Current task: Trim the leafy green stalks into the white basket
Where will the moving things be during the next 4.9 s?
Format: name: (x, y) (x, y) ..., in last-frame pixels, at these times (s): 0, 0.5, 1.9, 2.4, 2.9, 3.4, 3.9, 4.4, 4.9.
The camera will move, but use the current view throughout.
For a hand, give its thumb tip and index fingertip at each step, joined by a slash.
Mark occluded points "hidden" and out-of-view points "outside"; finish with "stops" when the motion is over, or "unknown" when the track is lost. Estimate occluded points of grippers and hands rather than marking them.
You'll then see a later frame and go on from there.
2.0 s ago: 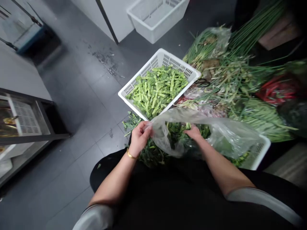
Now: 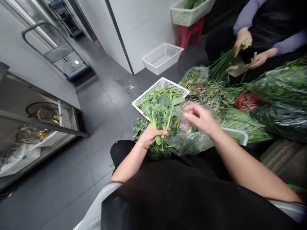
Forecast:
bunch of leafy green stalks: (159, 118) (135, 124) (139, 125) (131, 133) (138, 134) (129, 133) (136, 133) (139, 133) (139, 136)
left hand: (169, 133)/(168, 128) (146, 129)/(144, 128) (147, 135)/(145, 133) (141, 132)/(141, 132) (144, 133)/(143, 131) (138, 132)/(137, 132) (147, 140)/(144, 135) (145, 138)/(146, 134) (141, 136)/(143, 136)
right hand: (178, 118)/(178, 113) (149, 136)/(156, 141) (145, 128)/(149, 129) (146, 131)/(152, 129) (146, 137)/(149, 139) unknown

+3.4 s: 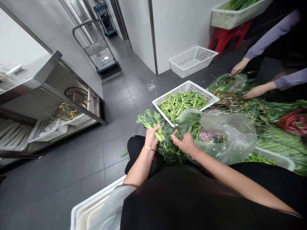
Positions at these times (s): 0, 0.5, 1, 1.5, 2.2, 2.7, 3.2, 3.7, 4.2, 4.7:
bunch of leafy green stalks: (154, 126) (162, 127) (165, 128) (165, 130) (162, 129) (161, 131) (160, 130) (174, 121) (161, 125) (156, 130)
left hand: (164, 127)/(161, 126) (173, 136)/(169, 131) (173, 133)/(171, 131) (168, 131)/(169, 132) (169, 130)/(168, 130) (164, 129)/(166, 132) (163, 125)/(164, 125) (182, 125)/(178, 124) (169, 127)/(163, 125) (166, 132)/(163, 131)

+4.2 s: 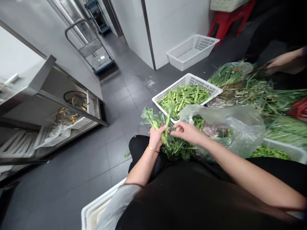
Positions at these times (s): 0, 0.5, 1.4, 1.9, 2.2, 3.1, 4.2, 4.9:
bunch of leafy green stalks: (161, 125) (156, 130) (164, 131) (160, 130) (158, 130) (161, 129) (165, 127) (164, 132)
left hand: (169, 126)/(163, 124) (167, 131)/(163, 130) (168, 128)/(168, 128) (166, 127)/(166, 125) (164, 126)/(165, 128) (168, 126)/(167, 129) (175, 129)/(176, 129) (170, 128)/(169, 132)
right hand: (170, 135)/(174, 134) (174, 115)/(182, 120) (166, 130)/(168, 134) (169, 134)/(171, 132) (167, 145)/(171, 144) (167, 128)/(172, 133) (176, 121)/(180, 125) (169, 134)/(174, 136)

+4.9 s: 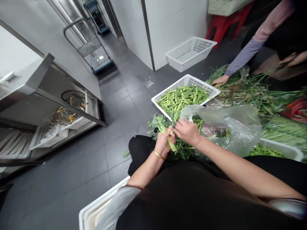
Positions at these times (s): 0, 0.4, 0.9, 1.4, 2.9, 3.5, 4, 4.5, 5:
bunch of leafy green stalks: (165, 131) (163, 128) (161, 131) (159, 126) (164, 132) (174, 92) (170, 126) (164, 128) (160, 127)
right hand: (170, 133)/(175, 135) (167, 127)/(173, 132) (171, 124)/(176, 129) (162, 151)/(165, 152) (166, 130)/(171, 134) (178, 142)/(177, 132) (174, 128)/(176, 134) (169, 128)/(173, 138) (165, 135)/(170, 140)

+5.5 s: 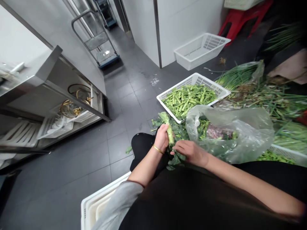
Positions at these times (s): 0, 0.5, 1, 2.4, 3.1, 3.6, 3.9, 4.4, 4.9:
bunch of leafy green stalks: (168, 128) (174, 134) (168, 131) (172, 133) (168, 130) hidden hidden hidden hidden
left hand: (171, 125)/(168, 129) (173, 128)/(174, 132) (169, 126)/(169, 130) (174, 129)/(173, 133) (170, 123)/(172, 127) (193, 75)/(189, 76) (184, 109)/(183, 98) (191, 93)/(192, 87) (176, 100)/(177, 96)
right hand: (177, 148)/(176, 148) (174, 132)/(179, 138) (171, 134)/(175, 139) (174, 133)/(177, 136) (183, 118)/(182, 128) (209, 93)/(206, 92) (188, 108)/(183, 100) (203, 88)/(198, 85) (189, 102)/(186, 96)

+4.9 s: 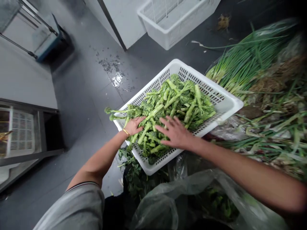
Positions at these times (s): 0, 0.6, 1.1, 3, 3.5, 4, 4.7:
clear plastic bag of greens: (197, 199) (197, 199) (197, 199) outside outside outside hidden
large bunch of leafy green stalks: hidden hidden hidden (199, 198) (199, 178) (202, 183) hidden
pile of trimmed green stalks: (164, 114) (171, 115) (169, 112) (166, 112) stops
left hand: (143, 126)/(146, 116) (135, 123)/(126, 111) (133, 115)/(131, 102) outside outside outside unknown
right hand: (163, 137)/(158, 122) (161, 145)/(156, 133) (160, 145)/(155, 132) (200, 219)/(202, 219) (204, 174)/(224, 188) (209, 203)/(217, 190) unknown

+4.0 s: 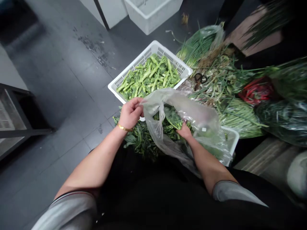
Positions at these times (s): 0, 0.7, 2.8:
clear plastic bag of greens: (182, 125) outside outside
large bunch of leafy green stalks: (174, 123) (257, 185) (96, 204)
left hand: (144, 109)/(146, 105) (190, 214)/(183, 159) (87, 227)/(108, 199)
right hand: (177, 130)/(181, 125) (253, 222)/(235, 185) (108, 214)/(108, 193)

